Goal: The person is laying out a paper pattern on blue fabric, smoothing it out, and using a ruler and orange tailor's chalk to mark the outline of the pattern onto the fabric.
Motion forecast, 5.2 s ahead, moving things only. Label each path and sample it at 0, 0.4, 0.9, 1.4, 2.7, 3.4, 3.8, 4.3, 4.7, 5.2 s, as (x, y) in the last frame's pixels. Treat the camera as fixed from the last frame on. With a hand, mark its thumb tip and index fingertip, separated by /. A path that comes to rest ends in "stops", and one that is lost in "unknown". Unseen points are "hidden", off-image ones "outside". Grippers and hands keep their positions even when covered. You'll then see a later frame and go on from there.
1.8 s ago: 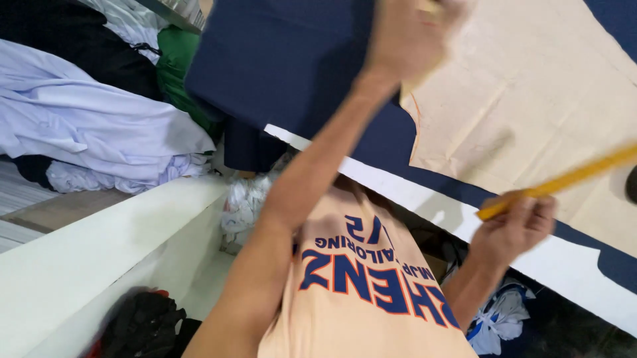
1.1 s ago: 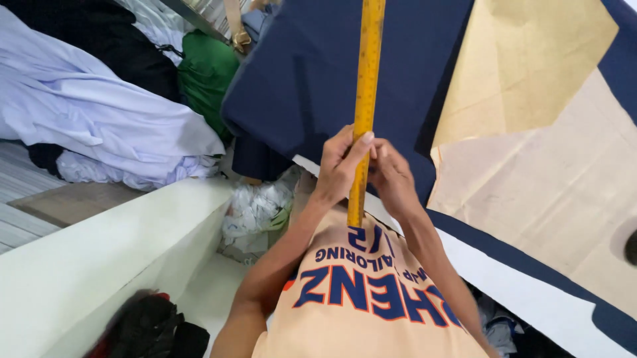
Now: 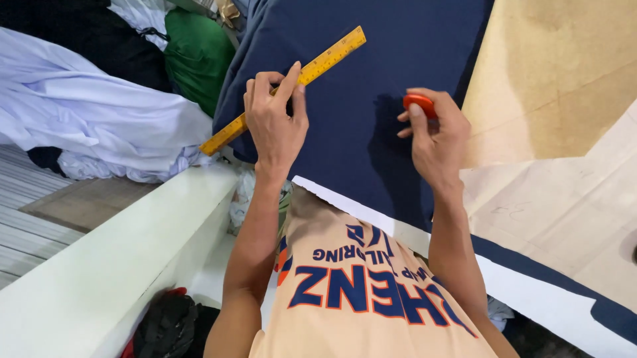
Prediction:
yellow ruler: (284, 91) (223, 70) (278, 94) (285, 90) (282, 93) (297, 105) (305, 112) (305, 115) (303, 117) (302, 119)
orange tailor's chalk: (420, 104) (358, 160) (452, 61) (434, 78) (351, 56) (422, 87) (417, 91) (380, 81) (373, 83) (365, 84)
left hand: (300, 85)/(298, 65) (260, 76)/(227, 67) (306, 84)/(311, 65) (308, 75)/(310, 58) (301, 75)/(307, 57) (318, 91)/(318, 75) (330, 100)/(330, 84) stops
right hand: (421, 102)/(415, 96) (351, 162)/(348, 173) (447, 53)/(437, 60) (427, 78)/(429, 80) (351, 55)/(365, 65) (416, 89)/(417, 95) (409, 89)/(419, 106) (377, 82)/(391, 93) (369, 81)/(383, 95) (368, 86)/(380, 97)

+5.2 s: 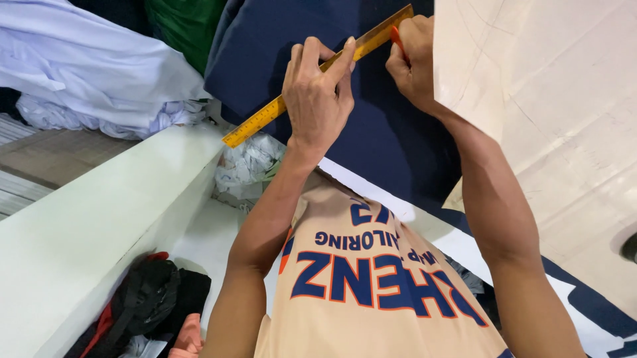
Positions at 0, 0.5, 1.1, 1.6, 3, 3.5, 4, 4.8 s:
yellow ruler: (318, 77) (341, 108) (349, 109) (346, 109) (366, 133) (362, 134) stops
orange tailor's chalk: (397, 41) (488, 99) (469, 89) (434, 78) (478, 112) (460, 110) (440, 108) (428, 101)
left hand: (349, 58)/(355, 39) (371, 94)/(375, 78) (378, 97)/(381, 80) (375, 95)/(381, 80) (393, 122)/(397, 108) (389, 120)/(397, 108) stops
right hand: (399, 44)/(414, 59) (465, 102)/(500, 114) (461, 87)/(461, 91) (431, 80)/(445, 98) (476, 112)/(487, 134) (455, 111)/(467, 128) (438, 107)/(449, 120) (433, 111)/(443, 123)

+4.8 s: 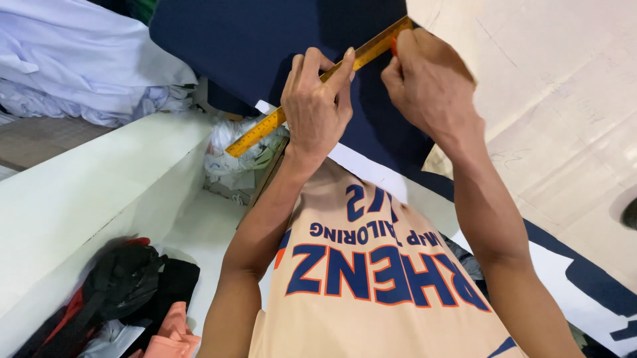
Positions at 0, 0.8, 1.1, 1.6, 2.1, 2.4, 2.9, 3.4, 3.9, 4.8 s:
yellow ruler: (320, 85) (339, 103) (342, 106) (340, 108) (339, 110) (342, 110) (350, 120) stops
orange tailor's chalk: (394, 44) (475, 80) (463, 81) (423, 81) (415, 81) (449, 94) (465, 96) (440, 100) (431, 102) (446, 154)
left hand: (350, 68)/(354, 49) (369, 92)/(372, 74) (370, 97)/(375, 77) (368, 95)/(378, 78) (366, 96)/(375, 77) (370, 99)/(377, 82) (379, 110)/(385, 95) (377, 110)/(388, 94) (376, 110)/(387, 94) (385, 114)/(394, 103)
right hand: (400, 56)/(411, 68) (470, 80)/(479, 99) (457, 81)/(469, 97) (419, 82)/(433, 95) (416, 83)/(427, 90) (447, 98)/(462, 111) (461, 98)/(466, 106) (436, 102)/(447, 118) (427, 103)/(437, 112) (436, 157)/(439, 161)

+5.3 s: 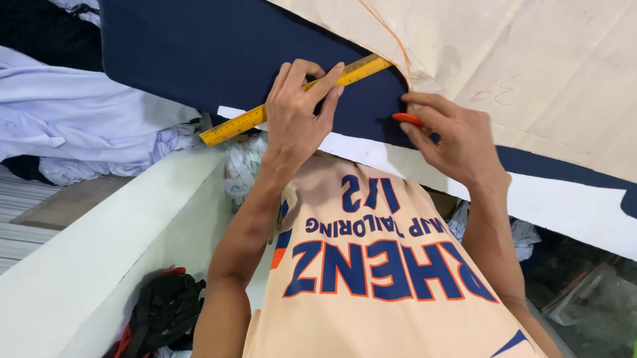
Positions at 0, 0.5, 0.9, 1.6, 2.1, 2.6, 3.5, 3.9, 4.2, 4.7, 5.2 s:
orange tailor's chalk: (407, 119) (397, 119) (433, 77) (415, 90) (397, 80) (391, 83) (432, 101) (420, 104) (402, 102) (395, 101) (434, 114)
beige paper pattern: (518, 75) (513, 87) (535, 90) (502, 99) stops
left hand: (339, 82)/(344, 65) (340, 76)/(345, 61) (328, 86)/(335, 73) (335, 82)/(346, 68) (332, 79)/(343, 67) (328, 78)/(344, 68) (342, 84)/(355, 76) (344, 82)/(357, 76) (341, 80)/(357, 76) (338, 79)/(356, 76) (338, 95)/(357, 92)
right hand: (406, 124)/(407, 118) (394, 120)/(390, 112) (428, 81)/(434, 98) (414, 89)/(429, 113) (396, 82)/(404, 98) (389, 83)/(400, 98) (432, 101)/(448, 133) (418, 105)/(428, 131) (400, 99)/(409, 123) (394, 102)/(405, 123) (434, 110)/(450, 145)

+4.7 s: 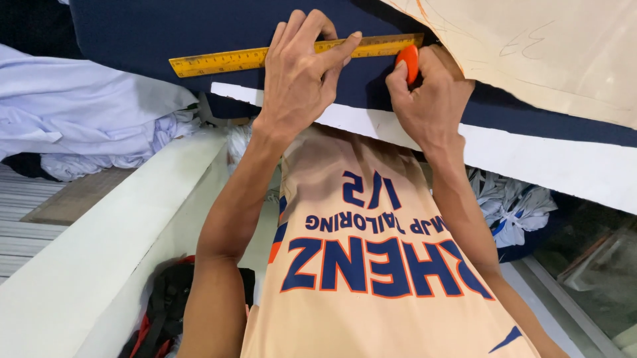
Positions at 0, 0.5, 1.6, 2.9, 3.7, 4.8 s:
yellow ruler: (296, 55) (300, 68) (299, 65) (298, 76) (299, 78) (602, 34)
orange tailor's chalk: (408, 64) (453, 75) (408, 89) (424, 110) (399, 108) (537, 119)
beige paper pattern: (538, 50) (538, 50) (538, 50) (538, 50) (538, 50) (588, 21)
left hand: (343, 40)/(364, 35) (344, 60)/(365, 54) (344, 57)/(367, 57) (341, 73)/(366, 75) (348, 75)/(368, 77) outside
right hand: (406, 65)/(420, 88) (453, 70)/(472, 110) (406, 85)/(420, 117) (424, 106)/(425, 124) (397, 104)/(404, 128) (511, 98)/(529, 84)

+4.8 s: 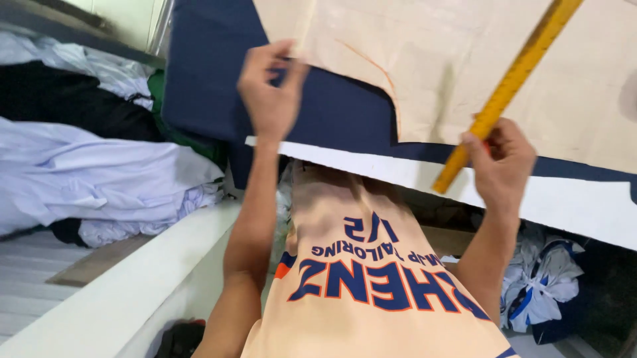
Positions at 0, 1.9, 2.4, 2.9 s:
yellow ruler: (510, 87) outside outside outside
orange tailor's chalk: (487, 148) (616, 192) outside outside
beige paper pattern: (473, 70) hidden (494, 43) (494, 43)
right hand: (464, 135)/(474, 124) (615, 164)/(629, 162) outside outside

